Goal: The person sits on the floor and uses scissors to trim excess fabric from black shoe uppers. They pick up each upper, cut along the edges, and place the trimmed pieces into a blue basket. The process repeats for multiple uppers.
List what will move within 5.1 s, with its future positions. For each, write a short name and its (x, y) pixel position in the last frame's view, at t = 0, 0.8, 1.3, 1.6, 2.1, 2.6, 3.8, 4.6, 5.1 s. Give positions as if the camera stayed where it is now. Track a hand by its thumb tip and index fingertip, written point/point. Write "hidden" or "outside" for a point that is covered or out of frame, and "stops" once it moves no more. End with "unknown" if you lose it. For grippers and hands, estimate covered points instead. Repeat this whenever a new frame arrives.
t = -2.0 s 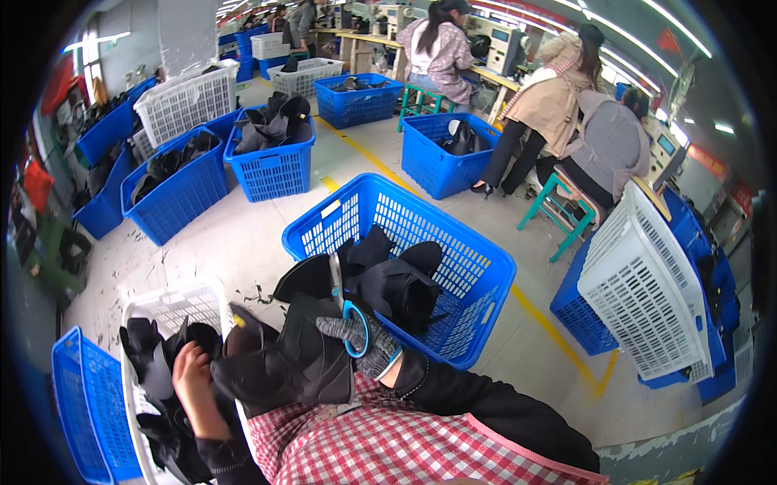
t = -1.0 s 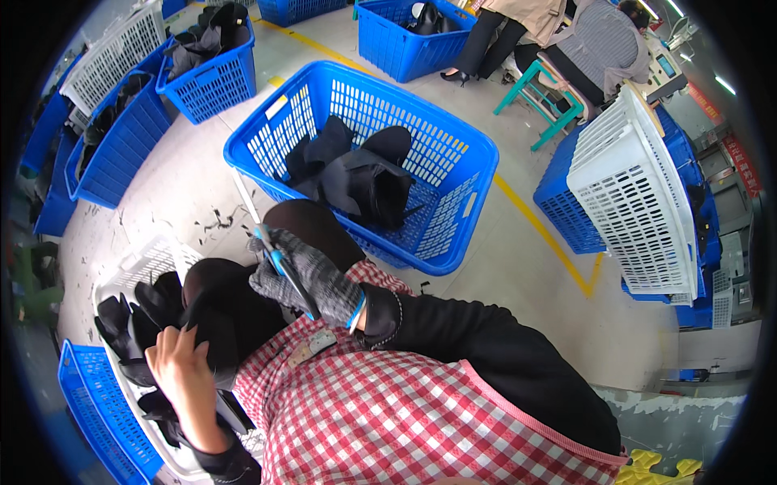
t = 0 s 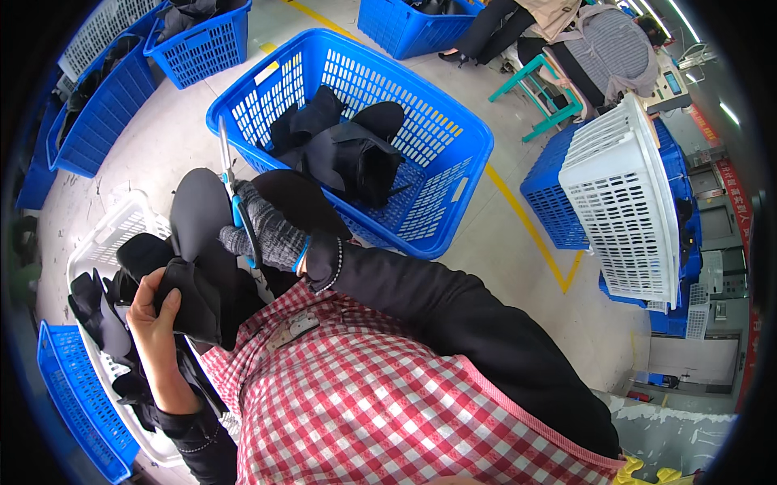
blue-handled scissors: (234, 198) (252, 258) (259, 276) (261, 277) (256, 283) (231, 290) (220, 281) stops
black shoe upper: (200, 273) (198, 288) (195, 296) (198, 295) (198, 291) (192, 284) (180, 285) stops
left hand: (174, 288)/(170, 265) (192, 287)/(182, 264) (190, 300)/(181, 278) (195, 297)/(184, 274) (196, 299)/(182, 274) (172, 301)/(162, 280) (155, 292)/(145, 273) (151, 283)/(139, 265) (152, 281)/(138, 261)
right hand: (222, 239)/(231, 190) (250, 288)/(237, 262) (256, 306)/(235, 278) (259, 309)/(231, 279) (245, 306)/(237, 291) (227, 308)/(229, 301) (218, 302)/(215, 296) (225, 301)/(227, 304) (222, 301)/(224, 303)

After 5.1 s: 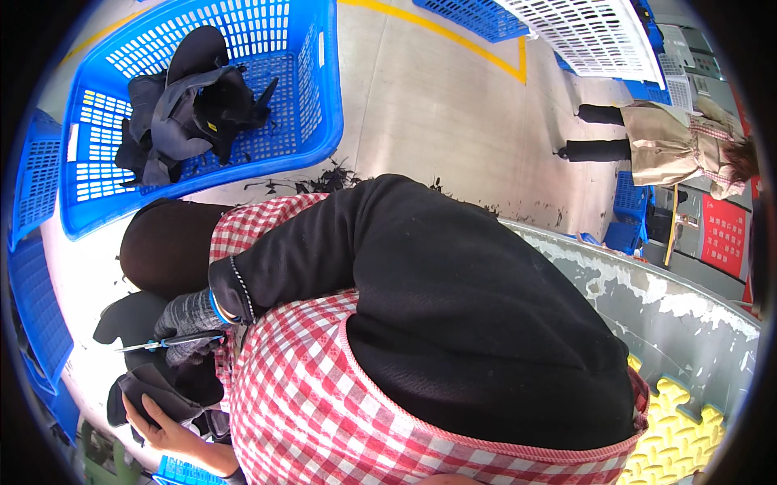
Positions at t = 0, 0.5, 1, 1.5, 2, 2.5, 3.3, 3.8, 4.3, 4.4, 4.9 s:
blue-handled scissors: (164, 343) (166, 337) (170, 316) (169, 315) (179, 354) (171, 328) (171, 348) (170, 367) (173, 332) (173, 335) (166, 321)
black shoe upper: (155, 370) (155, 366) (152, 373) (159, 391) (167, 420) (172, 399) (170, 402) (169, 403) (163, 407) (162, 405) (162, 400)
left hand: (139, 397)/(124, 392) (139, 387)/(126, 382) (151, 384)/(135, 384) (158, 385)/(141, 389) (167, 416)/(162, 430) (160, 393)/(155, 406) (161, 396)/(155, 406) (165, 394)/(154, 405) (161, 394)/(131, 408) (167, 389)/(124, 410) (166, 376)/(125, 425)
right hand: (178, 363)/(184, 360) (179, 358)/(183, 353) (189, 342)/(171, 330) (186, 330)/(168, 321) (209, 364)/(171, 363) (191, 344)/(173, 335) (193, 364)/(172, 352) (187, 372)/(174, 370) (193, 340)/(185, 338) (190, 340)/(183, 338) (188, 330)/(175, 324)

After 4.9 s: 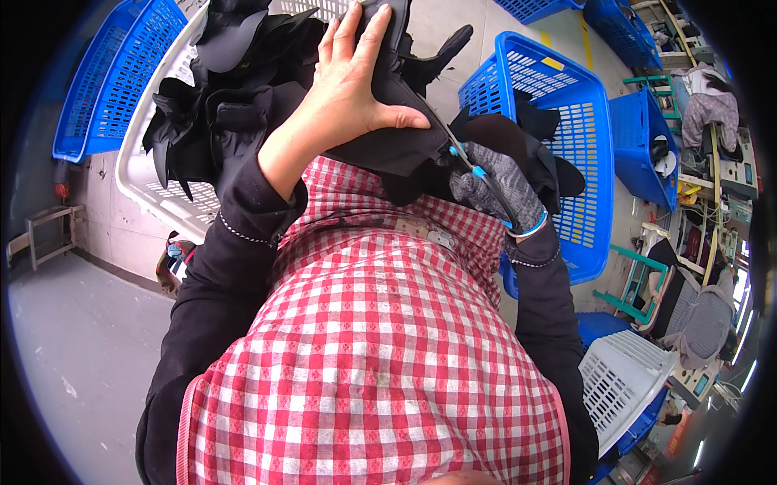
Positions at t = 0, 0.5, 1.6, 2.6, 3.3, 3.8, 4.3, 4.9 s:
blue-handled scissors: (465, 158) (463, 153) (471, 157) (489, 150) (502, 133) (465, 187) (462, 163) (461, 162)
black shoe upper: (391, 99) (385, 101) (397, 103) (395, 103) (401, 36) (412, 73) stops
left hand: (415, 124)/(382, 8) (411, 106)/(383, 17) (415, 133)/(383, 35) (409, 131)/(376, 35) (395, 59)/(387, 32) (385, 55)/(383, 49) (397, 55)/(395, 47) (396, 56)/(395, 49)
right hand: (455, 183)/(448, 158) (449, 172)/(446, 140) (449, 175)/(455, 151) (472, 146)/(466, 135) (454, 158)/(466, 117) (469, 196)/(448, 189) (465, 169)/(447, 162) (462, 172)/(447, 166)

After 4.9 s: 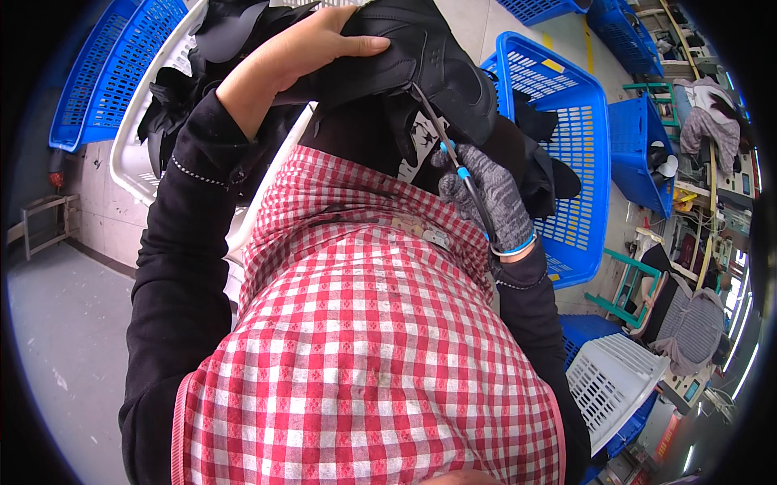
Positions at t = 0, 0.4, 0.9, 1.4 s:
left hand: (390, 46)/(389, 39) (385, 49)/(383, 42) (380, 100)/(405, 41) (369, 92)/(390, 49)
right hand: (453, 165)/(439, 159) (443, 175)/(430, 161) (440, 178)/(432, 157) (434, 173)/(426, 158)

